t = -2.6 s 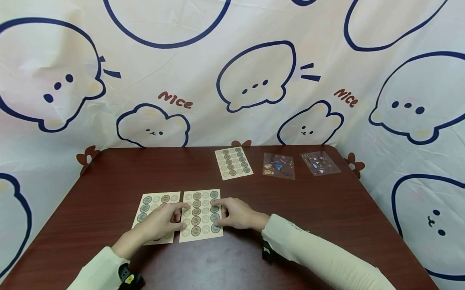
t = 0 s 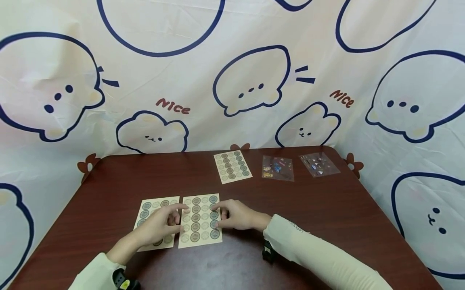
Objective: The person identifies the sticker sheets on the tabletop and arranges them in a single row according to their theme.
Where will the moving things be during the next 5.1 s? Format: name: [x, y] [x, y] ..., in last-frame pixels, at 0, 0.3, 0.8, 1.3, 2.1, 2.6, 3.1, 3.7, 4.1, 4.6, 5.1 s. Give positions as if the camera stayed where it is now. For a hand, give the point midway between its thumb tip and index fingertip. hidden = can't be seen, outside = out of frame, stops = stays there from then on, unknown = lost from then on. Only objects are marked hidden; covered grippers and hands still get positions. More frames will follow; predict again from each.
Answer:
left hand: [182, 218] [187, 211] [194, 204] [201, 195] [205, 188] [208, 183] [211, 178] [214, 172] [220, 173] [217, 176] [214, 175]
right hand: [207, 218] [211, 211] [220, 200] [227, 193] [231, 185] [234, 179] [236, 173] [237, 169] [238, 170] [237, 173] [233, 173]

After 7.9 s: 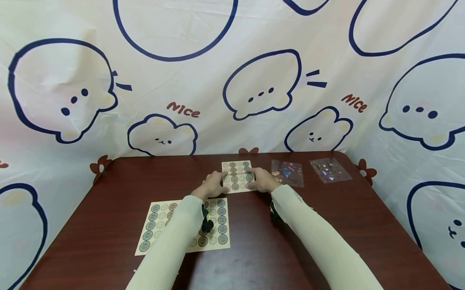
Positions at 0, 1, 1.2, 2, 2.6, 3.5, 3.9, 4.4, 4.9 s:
cream sheet of round stickers: [238, 176] [240, 177] [240, 177] [238, 175] [238, 177] [241, 183] [242, 186] [243, 189] [246, 194]
left hand: [224, 179] [225, 177] [225, 177] [223, 174] [224, 175] [227, 183] [227, 187] [228, 190] [229, 195]
right hand: [241, 177] [242, 174] [242, 174] [241, 173] [242, 174] [245, 180] [245, 183] [247, 187] [250, 191]

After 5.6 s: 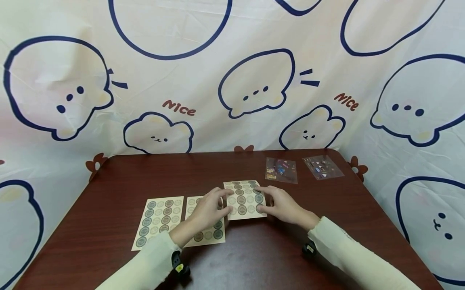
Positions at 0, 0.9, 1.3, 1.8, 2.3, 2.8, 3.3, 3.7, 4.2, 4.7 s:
cream sheet of round stickers: [245, 200] [247, 211] [249, 214] stops
left hand: [228, 200] [230, 213] [231, 214] [231, 218] [230, 217] [231, 221] stops
right hand: [250, 198] [252, 212] [254, 213] [253, 214] stops

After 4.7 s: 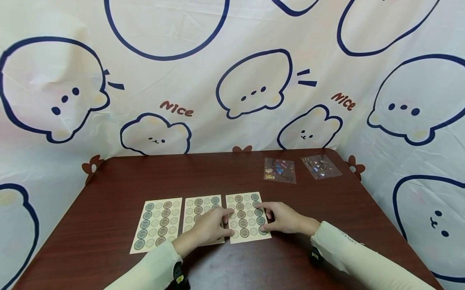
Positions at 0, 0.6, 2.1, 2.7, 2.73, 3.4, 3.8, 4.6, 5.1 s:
left hand: [229, 222] [229, 222] [232, 204] [233, 196] [233, 195] [235, 187] [238, 185] [245, 183] [246, 180]
right hand: [252, 218] [252, 218] [260, 201] [264, 194] [264, 193] [269, 187] [272, 185] [277, 179] [278, 177]

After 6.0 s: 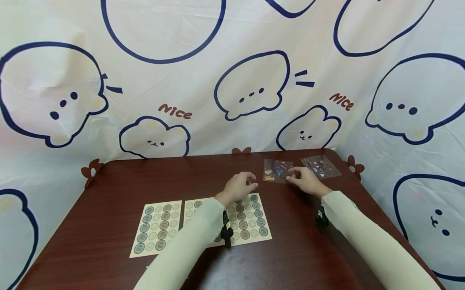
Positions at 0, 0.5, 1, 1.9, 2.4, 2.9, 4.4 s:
clear sheet of colorful stickers: [279, 171] [279, 171] [274, 172] [251, 175] [246, 176] stops
left hand: [252, 181] [251, 182] [248, 181] [235, 176] [234, 177] stops
right hand: [282, 175] [284, 174] [278, 175] [257, 178] stops

